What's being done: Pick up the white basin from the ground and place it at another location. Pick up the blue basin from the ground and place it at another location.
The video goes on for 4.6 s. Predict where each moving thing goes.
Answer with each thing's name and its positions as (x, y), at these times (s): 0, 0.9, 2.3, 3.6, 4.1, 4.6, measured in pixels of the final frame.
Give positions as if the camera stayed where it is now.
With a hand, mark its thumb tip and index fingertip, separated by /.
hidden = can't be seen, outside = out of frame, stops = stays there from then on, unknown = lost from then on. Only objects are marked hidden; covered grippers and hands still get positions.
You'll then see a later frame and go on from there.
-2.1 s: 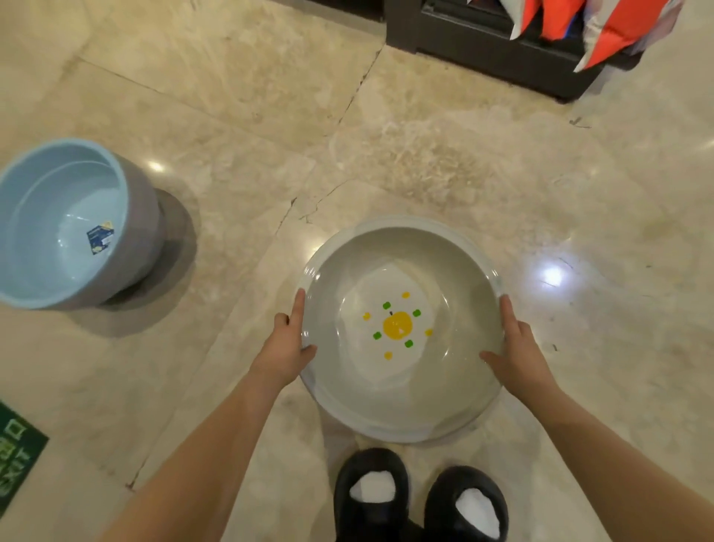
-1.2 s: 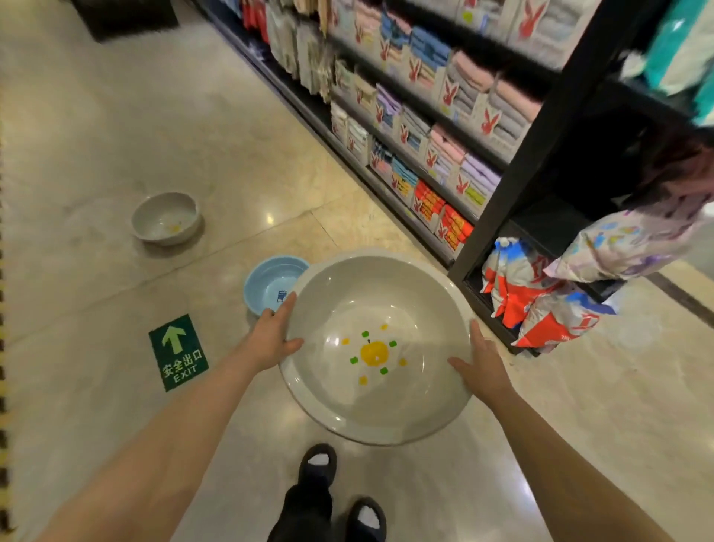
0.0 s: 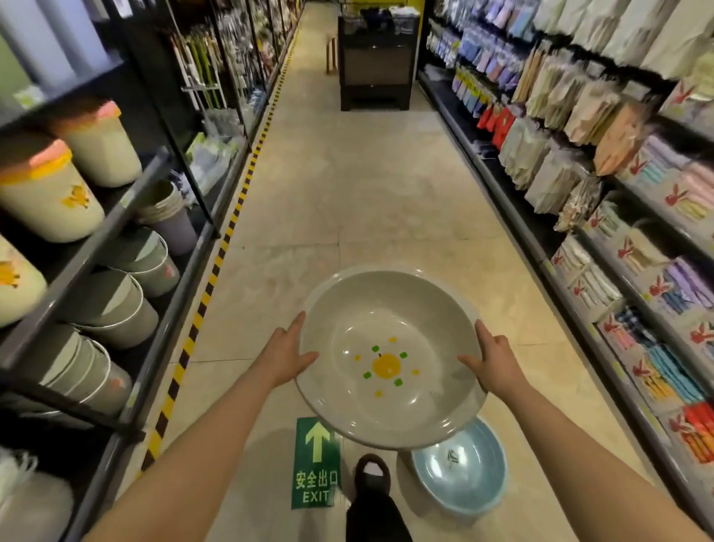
white basin with yellow fruit print: (390, 356) (363, 195) (354, 221) (354, 293) stops
left hand: (320, 351)/(300, 309) (320, 193)/(306, 174) (345, 245)/(323, 245) (358, 292)/(344, 300) (411, 295)/(401, 311) (508, 348)/(501, 370)
right hand: (459, 355)/(473, 324) (405, 191)/(412, 177) (360, 202)/(348, 193) (359, 261)/(347, 260) (386, 256)/(371, 259) (448, 297)/(426, 300)

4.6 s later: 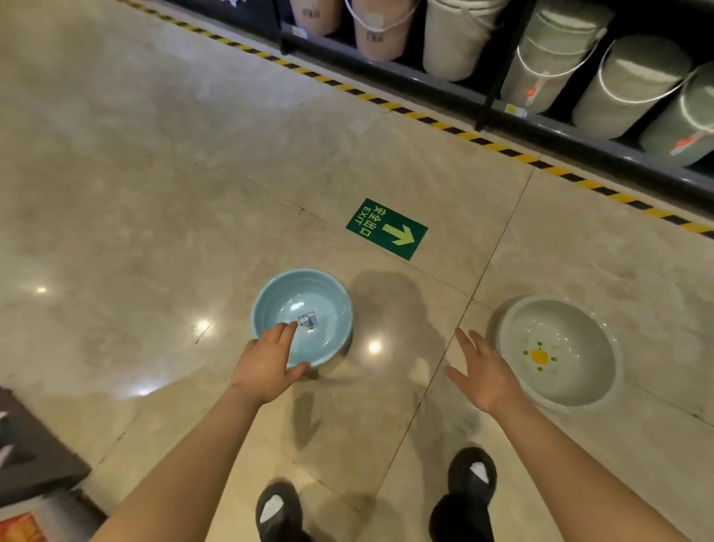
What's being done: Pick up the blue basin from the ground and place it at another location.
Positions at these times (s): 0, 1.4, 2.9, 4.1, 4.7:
stack of basins with blue top: (302, 318) (304, 323) (353, 311) (586, 357) (557, 357)
left hand: (308, 359)/(294, 319) (265, 319)/(256, 295) (301, 274)/(308, 232) (555, 316)/(559, 282) (529, 330)/(533, 298)
right hand: (446, 362)/(461, 325) (338, 327)/(350, 303) (405, 334)/(434, 299) (653, 392)/(687, 368) (606, 383)/(630, 370)

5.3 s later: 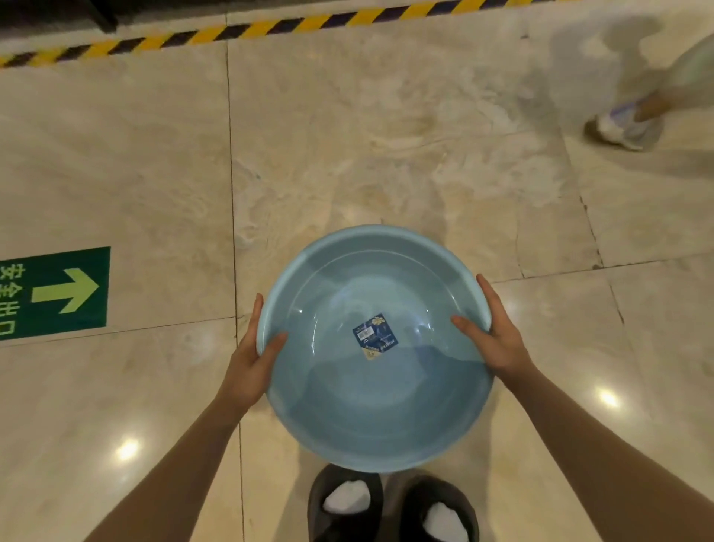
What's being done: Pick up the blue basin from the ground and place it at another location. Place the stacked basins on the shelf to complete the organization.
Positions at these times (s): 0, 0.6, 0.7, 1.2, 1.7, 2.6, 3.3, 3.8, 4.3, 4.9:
left hand: (285, 328)/(257, 291) (238, 315)/(209, 269) (178, 291)/(158, 237) unknown
right hand: (453, 314)/(481, 276) (493, 291)/(502, 242) (547, 255)/(557, 198) unknown

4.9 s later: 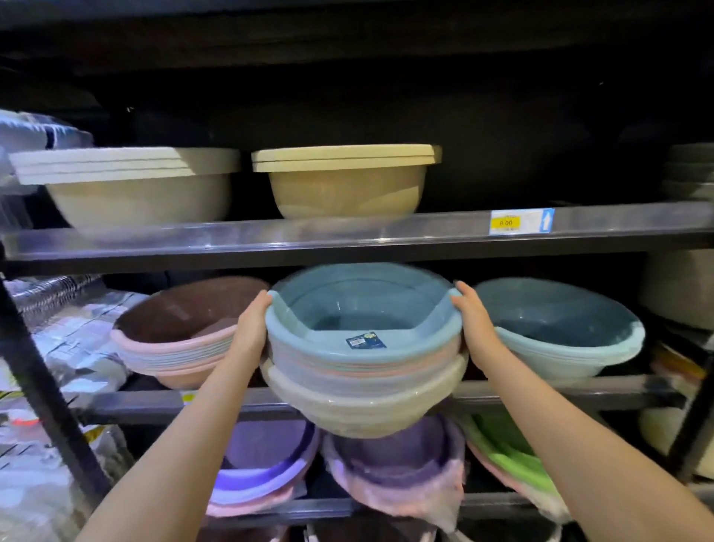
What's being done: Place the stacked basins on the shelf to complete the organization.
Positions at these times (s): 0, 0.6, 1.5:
white basin with yellow fruit print: (364, 398) (373, 400) (374, 348)
stack of basins with blue top: (364, 324) (364, 324) (373, 299)
second white basin with yellow print: (366, 420) (371, 423) (373, 368)
left hand: (276, 296)/(283, 295) (288, 322)/(268, 301) (318, 301)/(307, 287)
right hand: (452, 298)/(452, 280) (438, 310)/(461, 290) (429, 300)/(446, 282)

